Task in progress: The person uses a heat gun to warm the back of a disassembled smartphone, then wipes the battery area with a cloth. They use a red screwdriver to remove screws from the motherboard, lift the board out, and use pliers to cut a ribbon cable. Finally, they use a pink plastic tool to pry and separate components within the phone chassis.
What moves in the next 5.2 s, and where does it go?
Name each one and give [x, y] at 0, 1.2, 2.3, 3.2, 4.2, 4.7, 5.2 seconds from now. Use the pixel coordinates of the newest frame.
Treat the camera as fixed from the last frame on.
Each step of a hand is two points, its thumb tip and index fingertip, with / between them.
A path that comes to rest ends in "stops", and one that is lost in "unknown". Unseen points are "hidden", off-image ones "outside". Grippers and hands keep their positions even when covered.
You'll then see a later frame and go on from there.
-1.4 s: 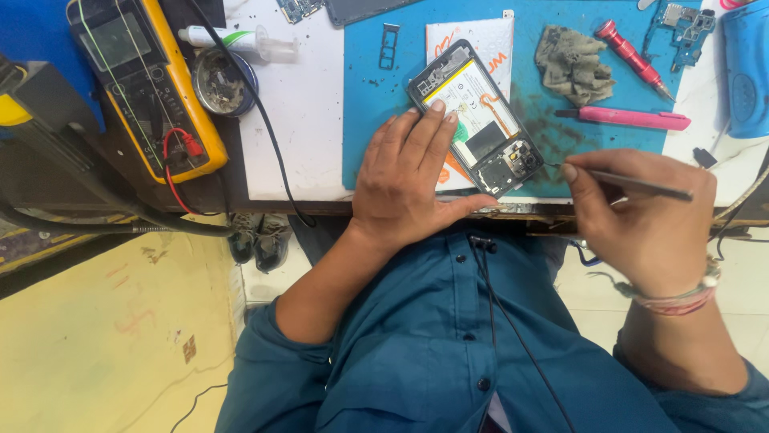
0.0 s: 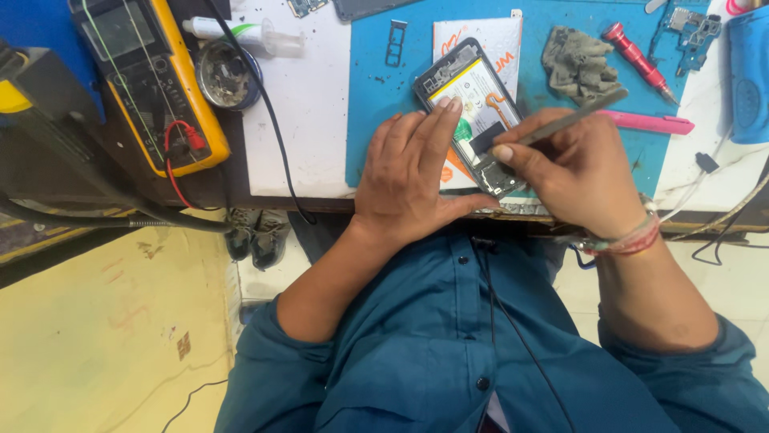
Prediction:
opened smartphone with exposed battery: [478, 117] [445, 109] [472, 111] [471, 116] [511, 158] [423, 117] [415, 127]
metal tweezers: [562, 123] [496, 34] [611, 137] [731, 41] stops
left hand: [493, 208]/[451, 105] [485, 194]/[465, 139] [489, 198]/[467, 140] [489, 206]/[474, 142] [491, 169]/[493, 127] [379, 105]/[413, 76] [382, 94]/[462, 70]
right hand: [500, 151]/[502, 144] [435, 54]/[439, 52] [551, 128]/[564, 124] [532, 165]/[570, 130] [622, 197]/[568, 185] [763, 93]/outside [757, 135]/outside

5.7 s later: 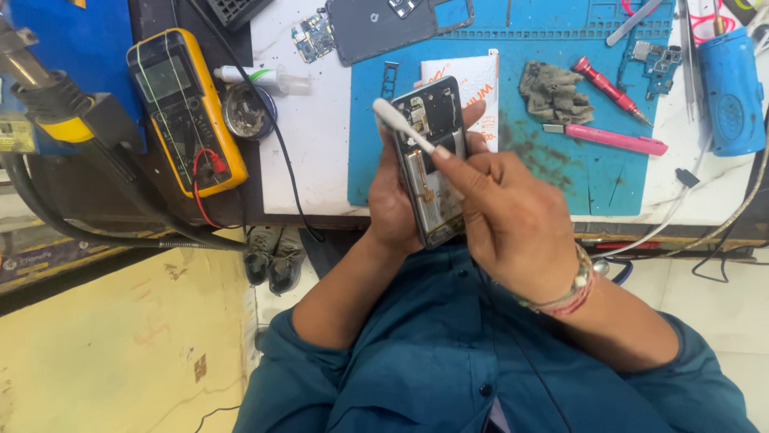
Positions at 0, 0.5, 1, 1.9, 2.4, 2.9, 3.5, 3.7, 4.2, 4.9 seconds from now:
opened smartphone with exposed battery: [433, 166] [412, 134] [377, 134] [389, 144] [438, 175] [362, 162] [301, 178] [281, 200] [426, 193] [460, 164]
white and red toothbrush: [430, 147] [465, 254] [457, 255] [481, 198] [589, 41] [624, 38] stops
white and orange packet: [475, 108] [475, 108] [475, 108] [475, 108] [475, 108] [471, 125] [563, 53] [473, 152] [474, 114] [474, 114]
left hand: [376, 124]/[471, 109] [350, 106]/[451, 85] [299, 121]/[408, 78] [406, 169]/[413, 79] [440, 206]/[470, 123] [368, 176]/[360, 101] [301, 197]/[281, 112] [282, 215]/[257, 136] [432, 212]/[401, 139] [435, 223]/[422, 126]
right hand: [475, 197]/[442, 156] [505, 271]/[476, 245] [517, 267]/[487, 250] [503, 228]/[489, 203] [584, 89]/[585, 62] [468, 181]/[520, 129] [566, 94]/[572, 80] [491, 179]/[480, 159] [469, 243]/[461, 181] [500, 201]/[484, 153]

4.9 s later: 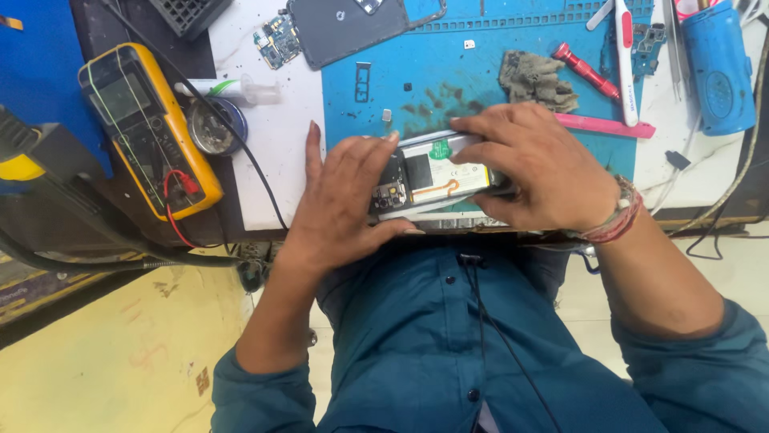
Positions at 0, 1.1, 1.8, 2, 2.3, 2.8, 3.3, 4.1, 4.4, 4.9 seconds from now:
opened smartphone with exposed battery: [435, 170] [428, 148] [430, 146] [431, 145] [428, 146] [426, 144] [427, 138] [434, 149] [405, 153] [416, 157]
red screwdriver: [589, 72] [610, 85] [554, 106] [543, 105] [517, 117] [503, 109] [508, 106] [451, 60] [404, 78] [423, 120]
left hand: [415, 231]/[391, 134] [461, 191]/[459, 167] [461, 192]/[460, 167] [462, 192]/[461, 167] [460, 193]/[459, 169] [460, 194]/[458, 167] [461, 189]/[459, 164] [428, 186]/[418, 153] [366, 156]/[346, 131] [382, 159]/[372, 146]
right hand: [480, 203]/[458, 157] [605, 86]/[670, 58] [557, 109]/[609, 85] [517, 108]/[552, 89] [507, 126]/[540, 108] [514, 106]/[572, 96] [518, 97]/[576, 90] [443, 64]/[458, 24] [405, 81]/[423, 49] [426, 124]/[449, 85]

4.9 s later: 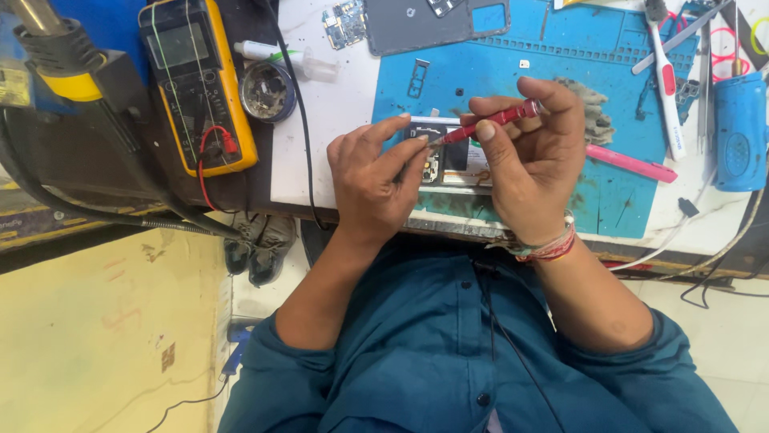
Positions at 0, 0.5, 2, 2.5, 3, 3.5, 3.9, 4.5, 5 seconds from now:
opened smartphone with exposed battery: [463, 159] [463, 159] [462, 161] [461, 163] [460, 165] [459, 167] [435, 154] [426, 166] [427, 163]
red screwdriver: [487, 123] [490, 125] [485, 140] [481, 146] [471, 149] [470, 149] [462, 151] hidden hidden
left hand: [427, 155]/[422, 140] [426, 156]/[424, 137] [423, 159]/[421, 144] [422, 158]/[420, 143] [454, 175]/[426, 125] [469, 199]/[427, 98] stops
right hand: [486, 127]/[521, 94] [486, 130]/[522, 99] [478, 144]/[516, 119] [474, 153]/[509, 121] [471, 153]/[499, 109] [467, 150]/[478, 113] [443, 156]/[460, 134] [442, 174]/[439, 135] [465, 166]/[486, 158]

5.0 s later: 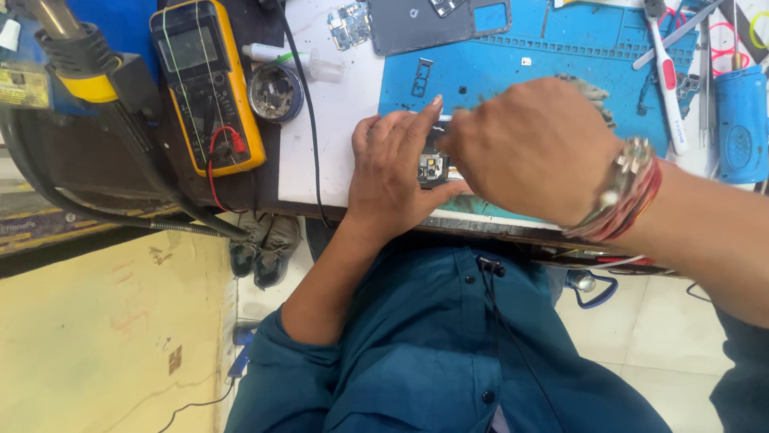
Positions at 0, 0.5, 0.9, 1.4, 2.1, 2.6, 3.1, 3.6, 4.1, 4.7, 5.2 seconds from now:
opened smartphone with exposed battery: [435, 161] [434, 161] [433, 161] [465, 158] [480, 155] [475, 152] [468, 153] [437, 160] [434, 160] [431, 167] [439, 162]
red screwdriver: hidden hidden hidden [468, 78] [488, 94] [481, 112] [465, 118] hidden hidden hidden hidden
left hand: [471, 193]/[434, 99] [468, 194]/[433, 102] [464, 190]/[432, 100] [470, 200]/[420, 116] [428, 135]/[423, 120] [429, 137]/[428, 122] [471, 193]/[411, 87] [463, 190]/[408, 88] [466, 191]/[409, 92] [461, 192]/[410, 96] [460, 188]/[415, 98]
right hand: [473, 163]/[493, 155] [459, 152]/[486, 144] [472, 154]/[493, 154] [462, 78]/[484, 47] [504, 86]/[528, 56] [486, 117]/[504, 96] [467, 119]/[467, 80] [433, 145]/[420, 123] [439, 129]/[478, 127] [433, 148]/[454, 124] [431, 132]/[417, 98]

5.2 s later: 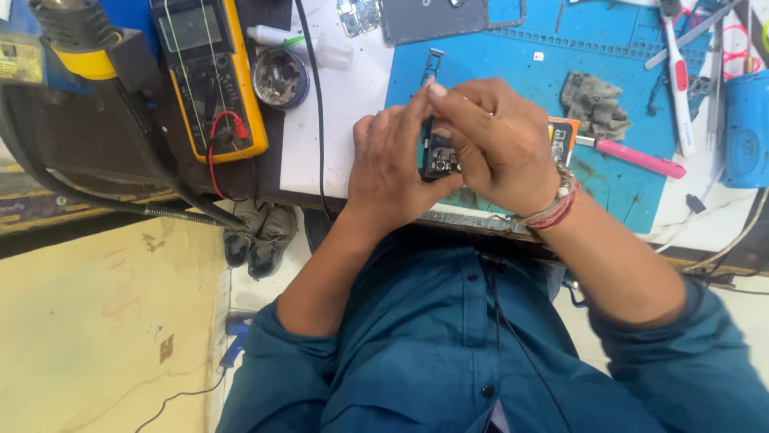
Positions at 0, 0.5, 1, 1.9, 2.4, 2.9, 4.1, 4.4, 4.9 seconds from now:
opened smartphone with exposed battery: [446, 153] [443, 151] [456, 149] [457, 149] [432, 152] [436, 150] [478, 143] [472, 144] [465, 148]
red screwdriver: hidden hidden [452, 113] [460, 92] [442, 119] [455, 114] [493, 108] [480, 114] [458, 123]
left hand: [466, 180]/[424, 85] [465, 174]/[426, 80] [474, 182]/[425, 80] [477, 185]/[423, 78] [467, 183]/[408, 75] [477, 184]/[418, 78] [455, 181]/[445, 135] stops
right hand: [440, 122]/[428, 85] [446, 117]/[442, 94] [453, 117]/[453, 88] [459, 101]/[466, 63] [445, 137]/[439, 85] [448, 133]/[458, 112] [496, 112]/[530, 74] [487, 112]/[514, 79] [466, 109]/[461, 96]

